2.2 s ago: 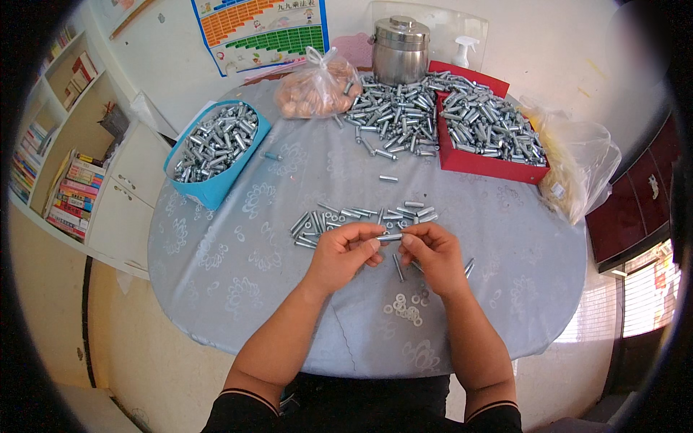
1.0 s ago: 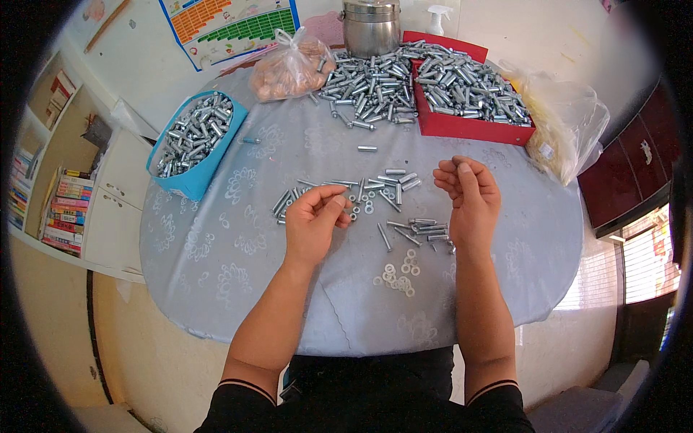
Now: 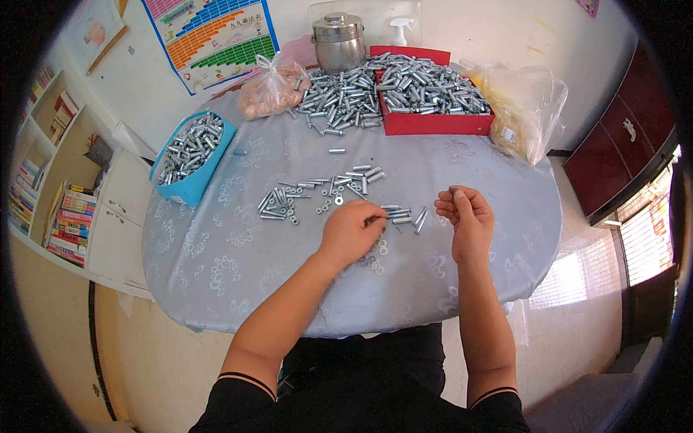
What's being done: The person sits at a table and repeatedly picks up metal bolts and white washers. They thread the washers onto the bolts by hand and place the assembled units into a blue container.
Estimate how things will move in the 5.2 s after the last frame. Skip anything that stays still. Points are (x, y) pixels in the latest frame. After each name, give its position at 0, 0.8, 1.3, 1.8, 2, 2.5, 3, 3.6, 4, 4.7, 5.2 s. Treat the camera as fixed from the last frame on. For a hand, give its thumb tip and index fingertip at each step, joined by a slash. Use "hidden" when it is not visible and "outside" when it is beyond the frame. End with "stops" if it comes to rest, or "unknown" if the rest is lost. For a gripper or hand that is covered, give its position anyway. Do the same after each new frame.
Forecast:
threaded steel bolt: (379, 220) (380, 222) (359, 219) (358, 218) (359, 219) (361, 220) (359, 219) (330, 211) (335, 218) (347, 245) (329, 226)
steel anchor sleeve: (420, 215) (420, 215) (411, 214) (402, 213) (396, 214) (375, 220) (360, 220) (328, 211) (332, 218) (345, 245) (327, 226)
flat washer: hidden hidden hidden hidden hidden hidden hidden (378, 241) (374, 236) (360, 242) (339, 224)
left hand: (383, 222)/(383, 216) (373, 226)/(367, 220) (349, 221)/(347, 217) (350, 221)/(347, 216) (350, 221)/(349, 217) (353, 223)/(354, 216) (347, 226)/(350, 214) (319, 217)/(322, 210) (322, 225)/(326, 219) (335, 249)/(340, 243) (314, 229)/(320, 225)
right hand: (460, 191)/(451, 188) (440, 212)/(438, 208) (408, 227)/(408, 219) (406, 217)/(408, 208) (402, 218)/(404, 210) (384, 224)/(385, 215) (375, 236)/(375, 224) (382, 247)/(384, 242) (377, 242)/(377, 235) (365, 240)/(362, 237) (343, 222)/(343, 223)

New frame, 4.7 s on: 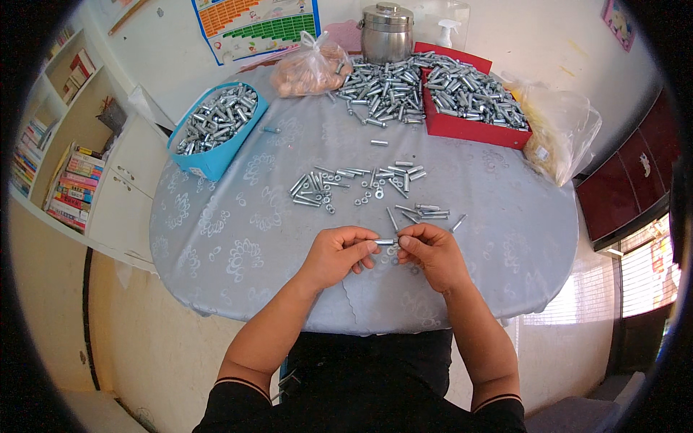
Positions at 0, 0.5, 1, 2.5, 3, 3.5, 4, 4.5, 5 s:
threaded steel bolt: (383, 241) (369, 220) (325, 187) (339, 197) (340, 199) (340, 201) (342, 201) (321, 185) (337, 197)
steel anchor sleeve: (383, 241) (369, 220) (323, 189) (339, 197) (339, 200) (340, 202) (341, 202) (320, 186) (337, 197)
flat washer: (397, 240) (380, 220) (332, 186) (347, 196) (348, 199) (349, 201) (350, 201) (328, 183) (345, 195)
left hand: (371, 245)/(376, 239) (354, 221)/(358, 218) (312, 191)/(316, 186) (326, 200)/(331, 195) (326, 203)/(331, 198) (327, 205)/(332, 201) (328, 204)/(333, 200) (312, 190)/(315, 185) (323, 200)/(328, 195)
right hand: (404, 238)/(400, 235) (386, 218)/(384, 219) (356, 200)/(358, 195) (367, 209)/(365, 198) (357, 204)/(357, 197) (358, 203)/(358, 200) (358, 196)/(359, 207) (374, 196)/(374, 190) (367, 205)/(367, 194)

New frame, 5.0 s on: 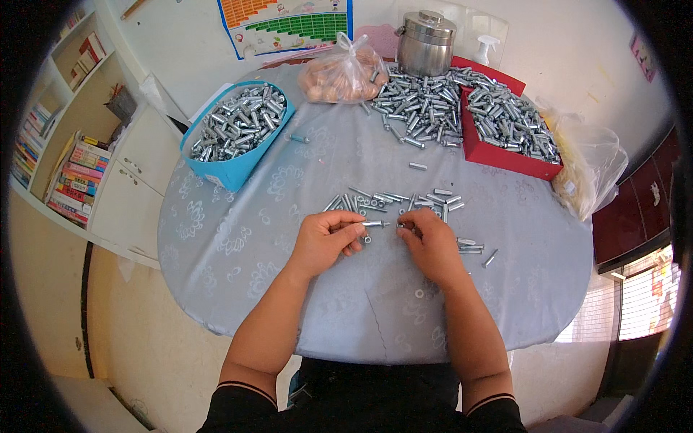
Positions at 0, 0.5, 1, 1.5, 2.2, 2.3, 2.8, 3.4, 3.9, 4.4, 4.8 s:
left hand: (359, 227)/(363, 220) (363, 232)/(367, 227) (365, 232)/(369, 225) (366, 233)/(370, 227) (366, 233)/(370, 226) (366, 233)/(370, 226) (368, 235)/(372, 227) (367, 231)/(372, 222) (341, 209)/(345, 200) (332, 210)/(333, 200) (352, 228)/(352, 211)
right hand: (403, 233)/(403, 222) (394, 232)/(394, 231) (396, 232)/(396, 234) (397, 235)/(398, 236) (397, 232)/(400, 234) (395, 233)/(399, 233) (393, 237)/(395, 232) (396, 231)/(398, 231) (444, 198)/(436, 179) (452, 200)/(441, 193) (447, 203)/(438, 198)

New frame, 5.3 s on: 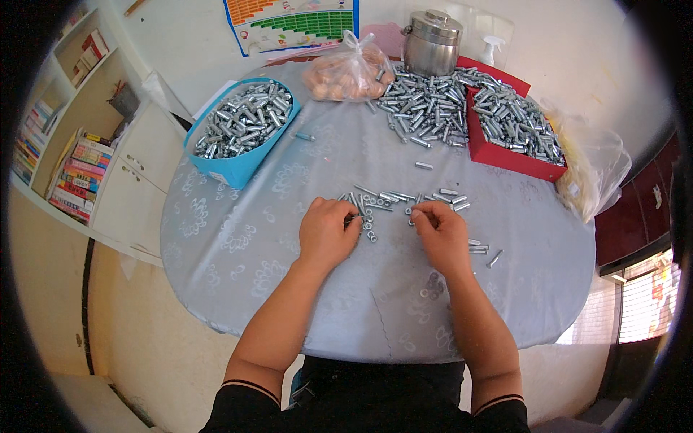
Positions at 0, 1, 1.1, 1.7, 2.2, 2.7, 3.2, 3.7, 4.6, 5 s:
threaded steel bolt: (353, 215) (361, 202) (362, 201) (374, 211) (383, 218) (361, 201) (359, 199) (370, 209) (385, 223) (383, 223)
steel anchor sleeve: (400, 197) (392, 201) (391, 203) (405, 211) (388, 217) (360, 201) (359, 199) (370, 209) (385, 223) (383, 223)
left hand: (356, 220)/(354, 214) (349, 207)/(350, 201) (349, 206)/(350, 200) (360, 215)/(362, 208) (370, 223)/(373, 211) (354, 210)/(357, 199) (350, 207)/(351, 196) (361, 215)/(363, 204) (372, 227)/(378, 219) (371, 226)/(376, 216)
right hand: (417, 214)/(415, 213) (401, 206)/(405, 201) (403, 209)/(405, 203) (412, 219)/(416, 206) (399, 226)/(399, 216) (430, 205)/(426, 206) (437, 202)/(436, 200) (427, 228)/(432, 224) (407, 222)/(405, 223) (399, 226)/(398, 224)

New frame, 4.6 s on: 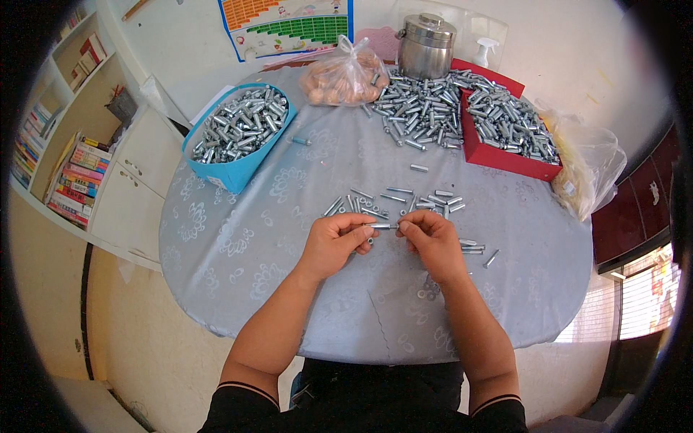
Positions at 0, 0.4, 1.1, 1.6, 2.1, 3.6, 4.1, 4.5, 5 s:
threaded steel bolt: (381, 225) (380, 225) (358, 202) (367, 208) (377, 220) (382, 230) stops
steel anchor sleeve: (381, 225) (380, 225) (356, 202) (366, 208) (376, 220) (381, 230) stops
flat washer: (398, 225) (391, 225) (365, 200) (375, 207) (386, 220) (391, 230) stops
steel hex nut: hidden hidden (387, 217) (396, 214) (394, 226) stops
left hand: (368, 229)/(374, 221) (367, 228)/(373, 219) (347, 209)/(348, 199) (354, 215)/(358, 205) (363, 224)/(369, 215) (368, 233)/(374, 226) stops
right hand: (403, 224)/(401, 225) (395, 228)/(394, 226) (389, 220)/(389, 210) (397, 222)/(400, 217) (395, 233)/(396, 224) (399, 234)/(400, 225) (409, 219)/(405, 237) (404, 229)/(403, 232) (401, 234)/(403, 231)

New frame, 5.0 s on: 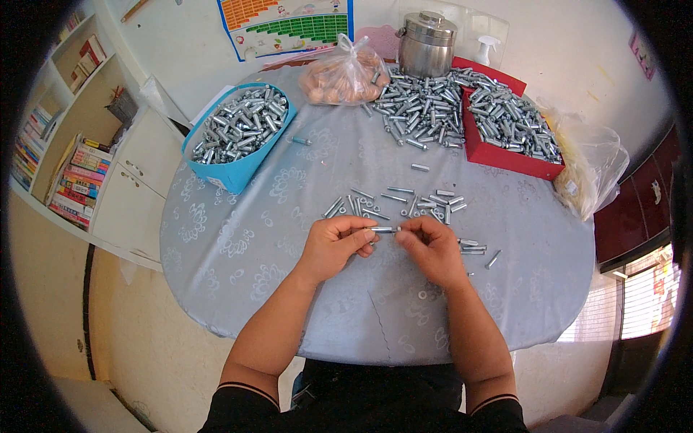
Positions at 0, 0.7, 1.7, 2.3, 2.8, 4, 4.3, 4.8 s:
threaded steel bolt: hidden hidden hidden hidden hidden (340, 236) (341, 240) (348, 224)
left hand: (369, 232)/(374, 224) (370, 232)/(374, 225) (370, 234)/(376, 226) (372, 238)/(378, 229) (373, 240)/(377, 227) (335, 240)/(336, 229) (331, 242)/(331, 234) (347, 227)/(347, 223)
right hand: (401, 234)/(404, 232) (406, 228)/(405, 231) (400, 233)/(399, 236) (397, 235)/(400, 243) (398, 232)/(395, 238) (451, 200)/(440, 198) (450, 201)/(440, 200) (480, 199)/(468, 197)

